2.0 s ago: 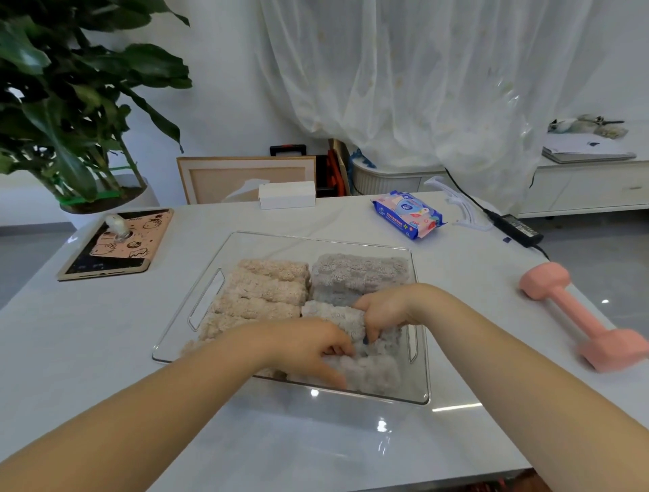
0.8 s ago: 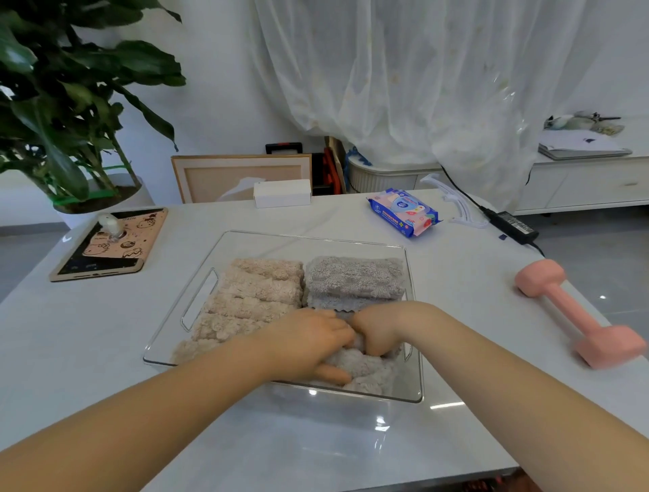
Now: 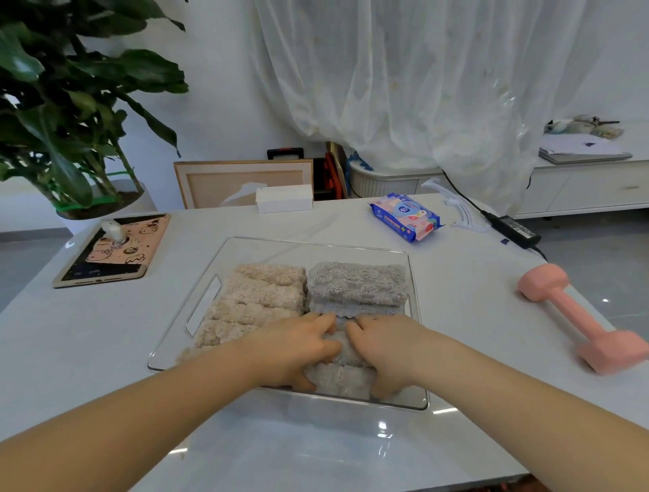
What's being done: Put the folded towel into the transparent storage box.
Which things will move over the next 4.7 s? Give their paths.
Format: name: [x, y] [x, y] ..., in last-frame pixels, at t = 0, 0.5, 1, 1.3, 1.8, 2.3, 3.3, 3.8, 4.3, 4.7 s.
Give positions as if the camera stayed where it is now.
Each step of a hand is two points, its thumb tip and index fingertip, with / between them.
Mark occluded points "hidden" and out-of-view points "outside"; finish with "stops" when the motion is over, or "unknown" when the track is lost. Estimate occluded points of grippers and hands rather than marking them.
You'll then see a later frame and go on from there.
light gray folded towel: [345, 351] [345, 366] [358, 359] [361, 362] [354, 364] stops
gray folded towel: [357, 283] [357, 283] [356, 299] [360, 278] [356, 282] [353, 305] [348, 307] [347, 305] [354, 310] [354, 308]
left hand: [314, 381]/[326, 348] [305, 377]/[336, 349] [352, 362]/[367, 340] [358, 359]/[366, 349] [343, 343]/[347, 315] [323, 351]/[334, 339] [337, 318]/[339, 271] [332, 307]/[337, 267] [332, 336]/[321, 296] [324, 346]/[333, 317]
right hand: [371, 386]/[351, 326] [378, 401]/[358, 358] [360, 306]/[361, 282] [369, 277]/[372, 266] [365, 285]/[362, 272] [365, 320]/[354, 301] [380, 303]/[366, 298] [375, 308]/[365, 294] [334, 307]/[308, 284] [350, 309]/[327, 283]

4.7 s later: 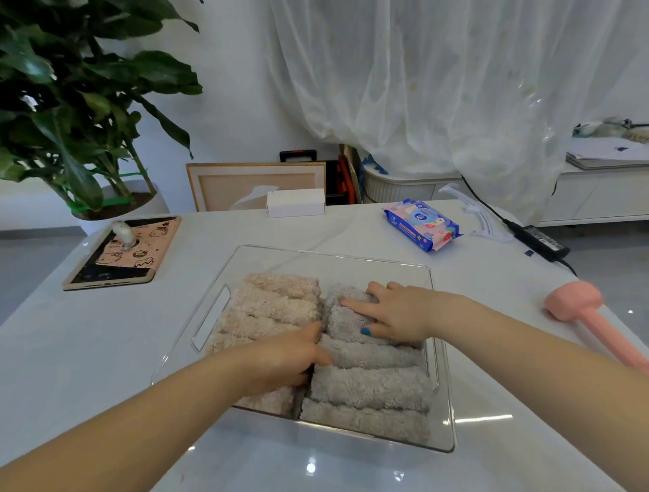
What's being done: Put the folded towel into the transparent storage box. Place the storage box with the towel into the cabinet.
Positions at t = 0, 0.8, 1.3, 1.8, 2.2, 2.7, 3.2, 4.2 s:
transparent storage box: [311, 346] [311, 346] [311, 346] [311, 346] [311, 346] [317, 365] [312, 362] [301, 279]
light gray folded towel: [369, 387] [369, 387] [365, 390] [366, 391] [369, 391] [369, 391] [369, 391] [374, 335]
gray folded towel: [367, 326] [376, 327] [376, 325] [380, 329] [377, 325] [376, 328] [377, 327] [363, 264]
left hand: [334, 368]/[343, 335] [343, 299]/[367, 317] [340, 369]/[340, 378] [304, 419]/[321, 416] [271, 319]/[281, 286] [215, 318]/[201, 271] [211, 314]/[206, 300] [185, 256]/[170, 294]
right hand: [362, 326]/[338, 297] [394, 303]/[380, 286] [355, 374]/[348, 318] [403, 386]/[393, 384] [421, 350]/[398, 322] [375, 348]/[335, 317] [433, 354]/[437, 343] [430, 221]/[438, 263]

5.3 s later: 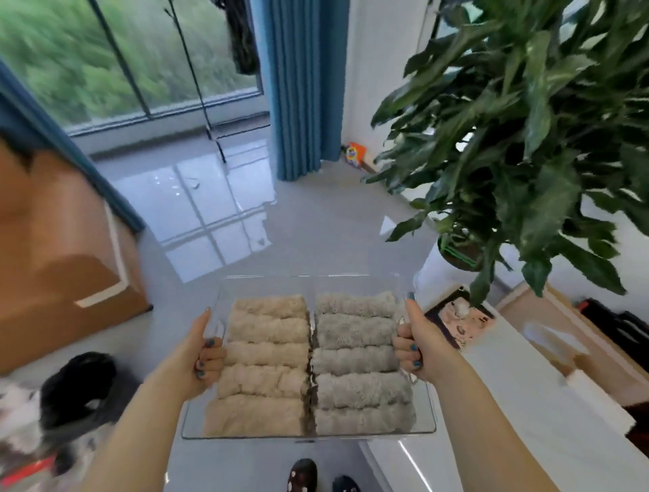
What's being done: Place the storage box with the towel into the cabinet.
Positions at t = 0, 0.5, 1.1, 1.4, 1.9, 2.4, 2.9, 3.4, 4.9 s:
transparent storage box: [310, 357] [101, 436] outside outside hidden hidden hidden hidden hidden
light gray folded towel: [363, 390] [174, 420] outside outside hidden hidden hidden hidden hidden
gray folded towel: [357, 331] [125, 379] outside outside hidden hidden hidden hidden hidden
left hand: [213, 310]/[205, 346] outside unknown
right hand: [406, 294]/[417, 334] [172, 303]/[197, 331] outside outside unknown

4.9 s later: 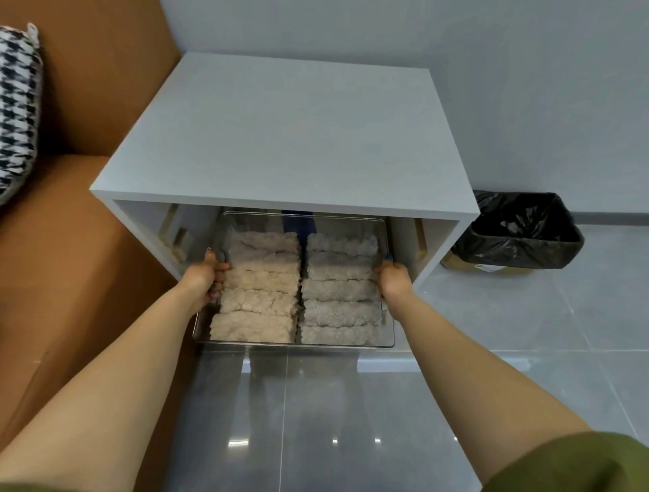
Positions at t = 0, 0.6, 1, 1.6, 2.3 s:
transparent storage box: [299, 283] [300, 283] [299, 281] [298, 269] [305, 246]
light gray folded towel: [342, 313] [342, 312] [337, 311] [340, 293] [341, 252]
gray folded towel: [342, 268] [340, 265] [337, 264] [340, 252] [342, 219]
left hand: [209, 249]/[228, 269] [220, 251]/[211, 264] [264, 346]/[253, 273] [266, 327]/[236, 295] [261, 274]/[246, 239]
right hand: [385, 265]/[376, 271] [385, 259]/[379, 269] [357, 274]/[376, 251] [335, 356]/[347, 300] [348, 310]/[347, 256]

